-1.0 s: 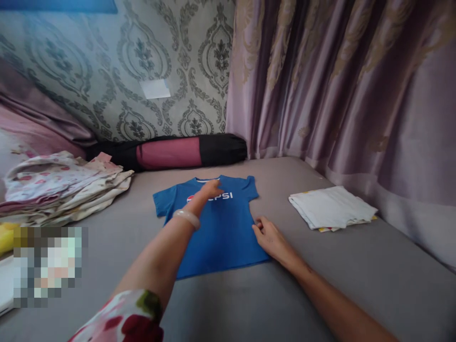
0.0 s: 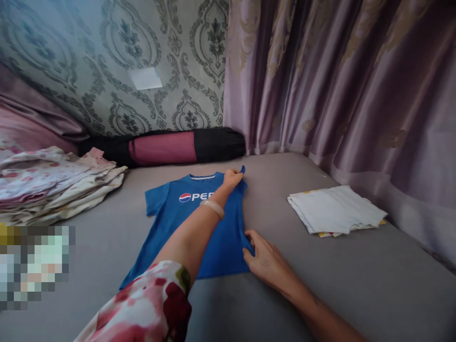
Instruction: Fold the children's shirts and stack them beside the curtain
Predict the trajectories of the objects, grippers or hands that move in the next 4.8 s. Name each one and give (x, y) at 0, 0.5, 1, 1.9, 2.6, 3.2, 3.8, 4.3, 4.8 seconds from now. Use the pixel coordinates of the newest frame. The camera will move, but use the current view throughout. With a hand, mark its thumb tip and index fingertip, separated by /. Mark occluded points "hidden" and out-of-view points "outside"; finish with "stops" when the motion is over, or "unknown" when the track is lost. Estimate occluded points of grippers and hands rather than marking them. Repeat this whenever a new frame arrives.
left hand: (242, 176)/(242, 178) (219, 178)/(217, 179) (216, 185)/(220, 180) (218, 188)/(222, 175) (216, 186)/(216, 178) (214, 188)/(216, 178) (214, 189)/(218, 173) (220, 187)/(222, 185) (217, 191)/(221, 183)
right hand: (245, 249)/(243, 236) (231, 263)/(223, 255) (231, 256)/(228, 233) (225, 256)/(220, 259) (217, 229)/(221, 211) (225, 188)/(227, 185) (229, 180)/(227, 175) (230, 180)/(227, 176) (230, 176)/(227, 172)

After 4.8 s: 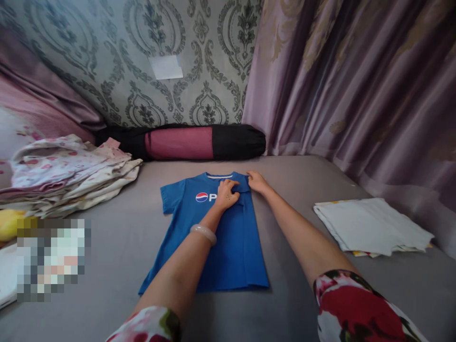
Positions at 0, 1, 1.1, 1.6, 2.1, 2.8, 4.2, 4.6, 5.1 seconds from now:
blue Pepsi children's T-shirt: (219, 230) (219, 227) (219, 227) (219, 227) (212, 229) (209, 227) (213, 222) (215, 224) (213, 226)
left hand: (235, 193)/(239, 184) (218, 212)/(209, 201) (211, 218)/(199, 206) (204, 226)/(193, 212) (163, 220)/(166, 219) (172, 220)/(173, 222) (199, 234)/(192, 215) (199, 228)/(187, 216) (178, 241)/(170, 227)
right hand: (249, 178)/(244, 173) (232, 185)/(239, 178) (232, 185)/(239, 178) (231, 184)/(238, 177) (179, 192)/(176, 194) (174, 187)/(172, 181) (156, 203)/(165, 196) (172, 193)/(169, 194) (196, 196)/(195, 189)

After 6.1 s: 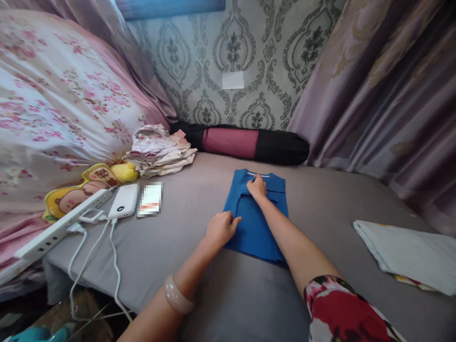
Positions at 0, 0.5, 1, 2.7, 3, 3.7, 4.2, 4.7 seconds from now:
left hand: (237, 217)/(232, 222) (240, 206)/(237, 199) (244, 209)/(240, 196) (236, 182)/(242, 176) (235, 180)/(241, 172) (238, 173)/(242, 172) (238, 173)/(242, 171) (254, 180)/(249, 174)
right hand: (251, 182)/(254, 176) (237, 182)/(236, 179) (231, 177)/(234, 172) (248, 181)/(247, 174) (248, 184)/(243, 176) (236, 184)/(238, 175) (239, 180)/(241, 175) (263, 180)/(270, 175)

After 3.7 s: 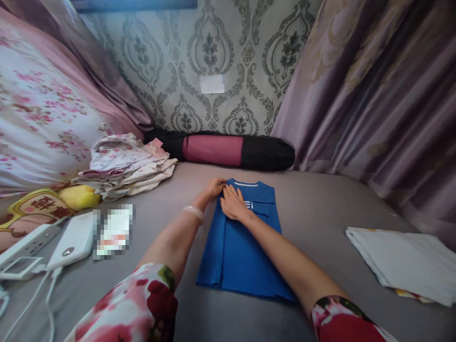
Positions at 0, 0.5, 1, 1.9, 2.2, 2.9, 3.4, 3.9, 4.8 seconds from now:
left hand: (223, 184)/(228, 182) (224, 184)/(228, 181) (241, 190)/(236, 183) (241, 197)/(233, 189) (241, 196)/(233, 188) (230, 260)/(226, 234) (229, 268)/(226, 238) (234, 299)/(233, 255) (231, 284)/(238, 267)
right hand: (222, 198)/(224, 187) (225, 194)/(227, 186) (251, 190)/(258, 184) (248, 197)/(256, 190) (249, 196)/(255, 189) (264, 260)/(268, 235) (262, 272)/(267, 243) (257, 294)/(259, 258) (286, 287)/(266, 255)

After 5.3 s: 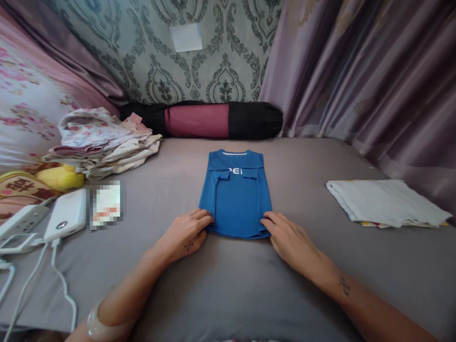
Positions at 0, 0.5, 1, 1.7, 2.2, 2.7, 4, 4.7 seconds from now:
blue Pepsi children's T-shirt: (236, 193) (235, 186) stops
left hand: (202, 230)/(215, 225) (203, 203)/(203, 205) (205, 199)/(204, 199) (203, 198)/(203, 190) (235, 219)/(234, 199) (231, 217)/(234, 202) (228, 213)/(225, 195) (222, 208)/(217, 190)
right hand: (276, 230)/(261, 228) (269, 211)/(264, 212) (270, 205)/(269, 197) (267, 204)/(264, 200) (240, 226)/(235, 206) (240, 226)/(233, 208) unknown

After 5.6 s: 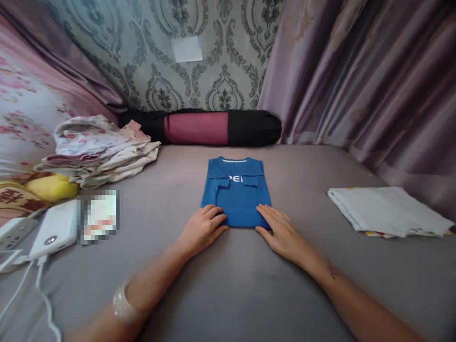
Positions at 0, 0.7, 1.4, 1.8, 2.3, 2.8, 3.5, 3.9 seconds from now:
blue Pepsi children's T-shirt: (236, 193) (236, 188) (236, 190) (236, 190) (240, 228) (242, 214) (239, 196) (239, 196)
left hand: (227, 227)/(228, 219) (225, 219)/(225, 217) (209, 214)/(215, 206) (199, 217)/(217, 208) (191, 271)/(213, 257) (205, 214)/(207, 213) (210, 182)/(211, 182) (211, 182)/(209, 184)
right hand: (259, 228)/(255, 208) (260, 220)/(256, 208) (268, 219)/(256, 207) (278, 219)/(257, 208) (305, 273)/(272, 258) (281, 217)/(281, 219) (269, 183)/(268, 184) (267, 182)/(268, 184)

